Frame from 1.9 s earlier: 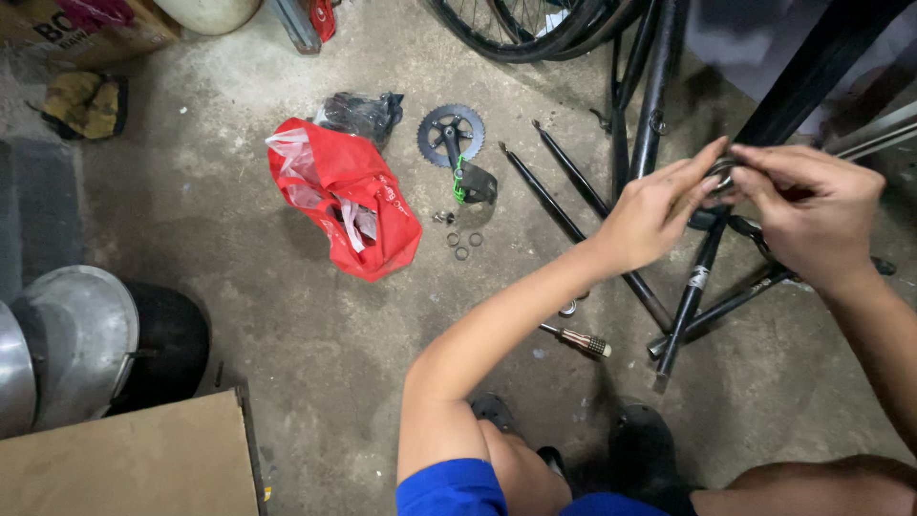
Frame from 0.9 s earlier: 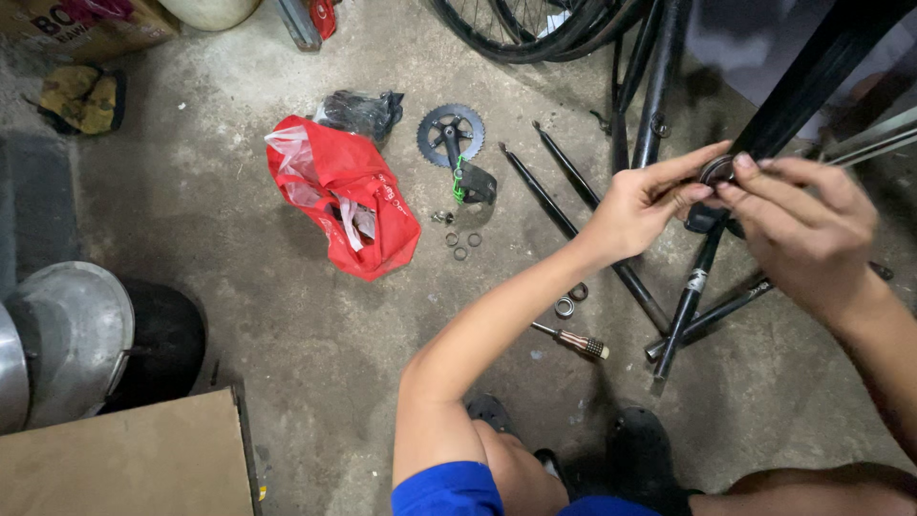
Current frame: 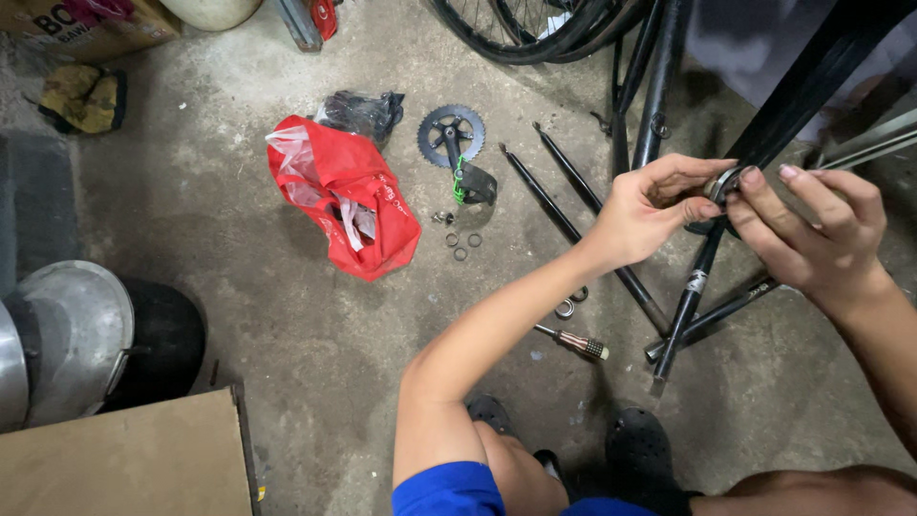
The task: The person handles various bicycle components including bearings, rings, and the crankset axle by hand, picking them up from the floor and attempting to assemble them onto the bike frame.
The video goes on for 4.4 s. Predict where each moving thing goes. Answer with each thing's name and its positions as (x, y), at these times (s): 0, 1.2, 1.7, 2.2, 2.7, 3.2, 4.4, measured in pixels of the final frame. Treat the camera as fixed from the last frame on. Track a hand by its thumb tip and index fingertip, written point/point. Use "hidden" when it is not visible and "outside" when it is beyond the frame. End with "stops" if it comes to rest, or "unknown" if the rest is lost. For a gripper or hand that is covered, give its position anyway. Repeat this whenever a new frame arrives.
right hand: (742, 206)/(743, 199) (727, 232)/(725, 198) (721, 241)/(725, 205) (726, 223)/(715, 205) (724, 242)/(732, 207) (771, 185)/(786, 183) (743, 177)/(743, 177)

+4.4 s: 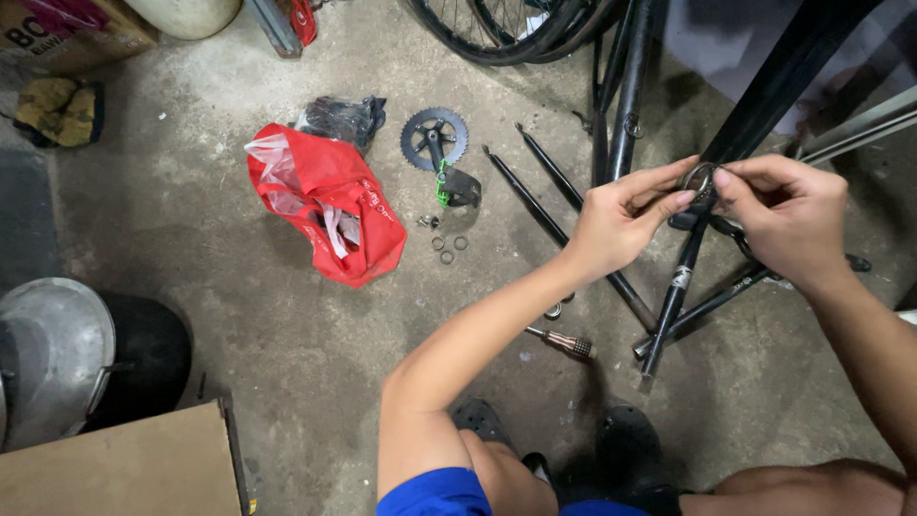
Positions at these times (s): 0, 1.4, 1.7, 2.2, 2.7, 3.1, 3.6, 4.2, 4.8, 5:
silver headset bearing ring: (698, 182) (597, 132) (575, 134) (584, 143) (607, 149) (610, 147) (641, 139) (682, 176) (684, 195) (682, 196)
small dark metal ring: hidden (698, 183) (686, 166) (669, 141) (664, 148) (665, 147) (709, 129) (699, 178) (692, 197) (689, 198)
left hand: (685, 202)/(691, 164) (577, 136)/(591, 118) (558, 135)/(570, 122) (566, 141)/(577, 131) (589, 148)/(603, 137) (591, 145)/(603, 133) (628, 158)/(630, 120) (672, 199)/(676, 159) (669, 215)/(679, 173) (667, 213)/(678, 169)
right hand: (722, 177)/(723, 177) (702, 164)/(693, 162) (675, 112)/(670, 119) (668, 114)/(662, 119) (657, 124)/(656, 130) (664, 122)/(660, 131) (716, 146)/(719, 100) (705, 204)/(707, 152) (700, 223)/(696, 173) (692, 219)/(690, 173)

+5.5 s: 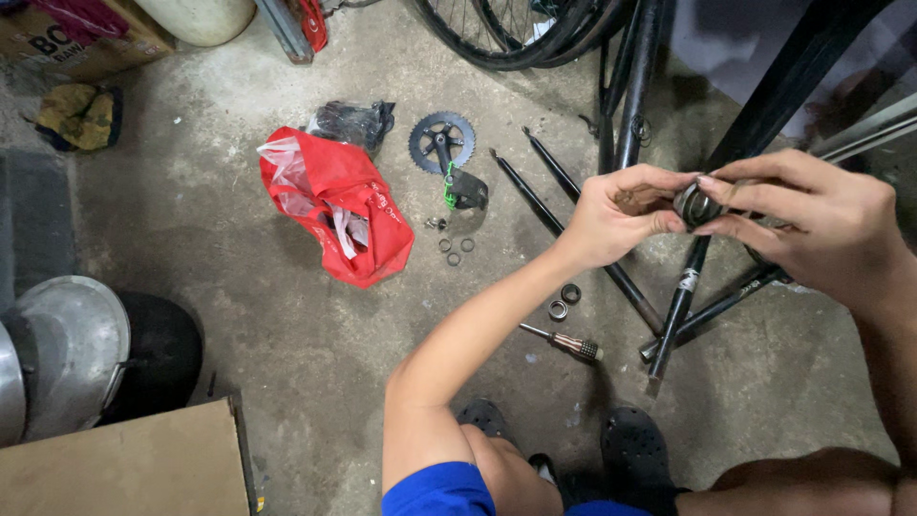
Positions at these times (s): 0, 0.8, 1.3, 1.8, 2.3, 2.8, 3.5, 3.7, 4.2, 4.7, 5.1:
silver headset bearing ring: (692, 205) (692, 211) (698, 204) (587, 171) (483, 208) (505, 250) (493, 255) (491, 251) (496, 260) (520, 315) (515, 334)
small dark metal ring: (701, 206) (701, 212) (707, 205) (601, 292) (556, 330) (536, 306) (541, 301) stops
black headset cup: (496, 334) (496, 334) (496, 334) (496, 334) (496, 334) (496, 334) (496, 334) (496, 334) (500, 335) (559, 297) (563, 297)
left hand: (678, 221)/(688, 184) (676, 227)/(682, 203) (683, 226)/(690, 188) (569, 167)/(585, 153) (480, 200)/(484, 197) (499, 237)/(508, 238) (501, 243)/(502, 248) (497, 241)/(499, 245) (501, 253)/(507, 254) (532, 328)/(539, 311) (507, 346)/(526, 320)
right hand: (704, 223)/(708, 186) (699, 228)/(711, 198) (697, 227)/(724, 182) (597, 361)/(581, 325) (545, 340)/(548, 319) (530, 315)/(533, 300) (510, 321)/(515, 295) (510, 319)/(513, 297) (502, 327)/(506, 318) (572, 294)/(575, 293) (575, 295)/(574, 293)

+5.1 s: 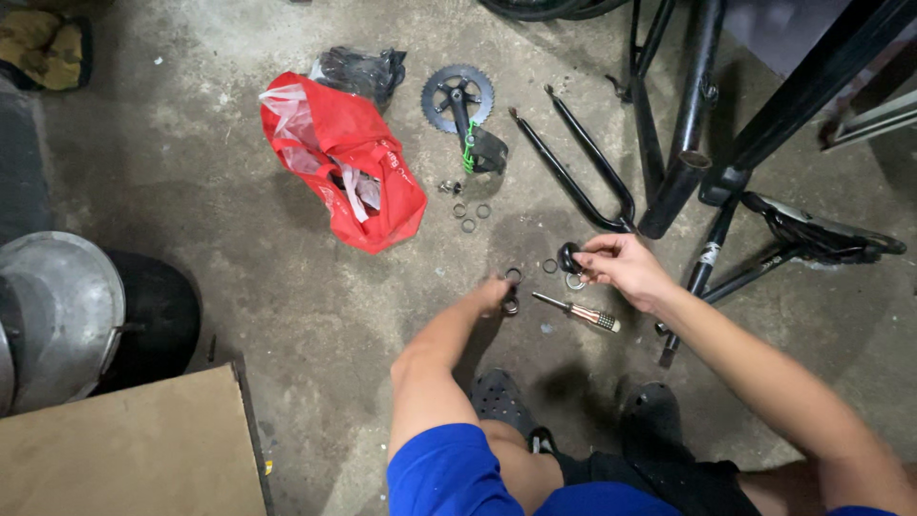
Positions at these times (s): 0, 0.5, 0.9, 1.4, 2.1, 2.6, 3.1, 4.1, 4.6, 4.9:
silver headset bearing ring: (510, 297) hidden hidden hidden hidden (732, 245) (731, 270) hidden hidden hidden
black headset cup: (570, 258) (647, 260) (689, 250) (710, 210) (692, 242) (732, 246) (731, 272) (748, 260) (750, 247) (758, 239)
left hand: (502, 309)/(521, 283) (629, 272)/(636, 227) (685, 266)/(702, 225) (684, 195)/(718, 191) (682, 203)/(711, 249) (706, 195)/(756, 234) (724, 200)/(758, 260) (768, 219)/(746, 253) (751, 191)/(762, 234) (760, 180)/(769, 228)
right hand: (580, 257)/(578, 255) (663, 261)/(665, 257) (739, 254)/(717, 253) (770, 233)/(758, 220) (747, 217)/(741, 206) (749, 284)/(794, 210) (736, 301)/(778, 250) (740, 293)/(791, 267) (783, 245)/(780, 219) (794, 242)/(789, 226)

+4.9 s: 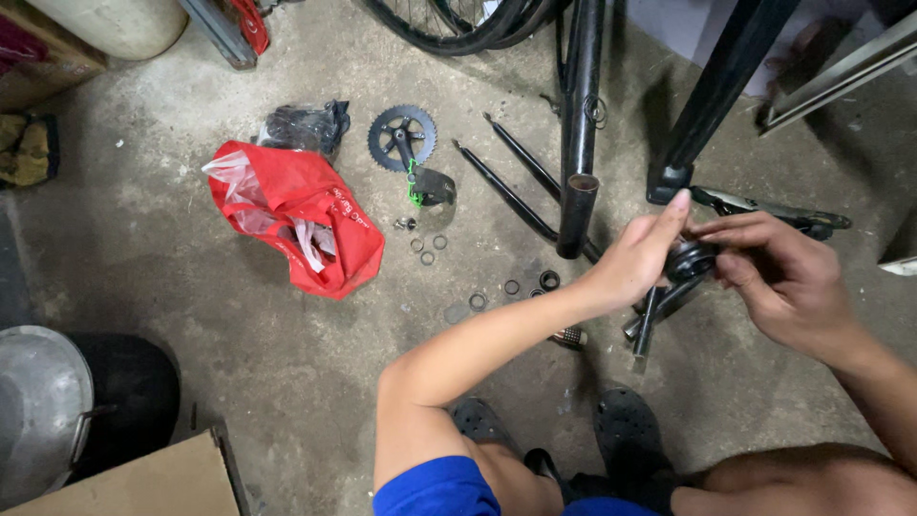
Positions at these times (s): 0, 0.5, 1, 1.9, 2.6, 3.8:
black headset cup: (689, 261) (721, 236) (733, 251) (662, 236) (656, 190) (650, 179)
black metal tube with white label: (653, 301) (653, 301) (653, 301) (660, 287) (846, 247) (821, 156)
left hand: (680, 203)/(702, 247) (707, 242)/(709, 211) (729, 260)/(729, 227) (647, 218)/(679, 220) (635, 161)/(660, 176) (631, 155)/(658, 161)
right hand: (721, 260)/(714, 246) (741, 242)/(738, 212) (762, 267)/(766, 238) (628, 306)/(668, 292) (769, 307)/(764, 317) outside

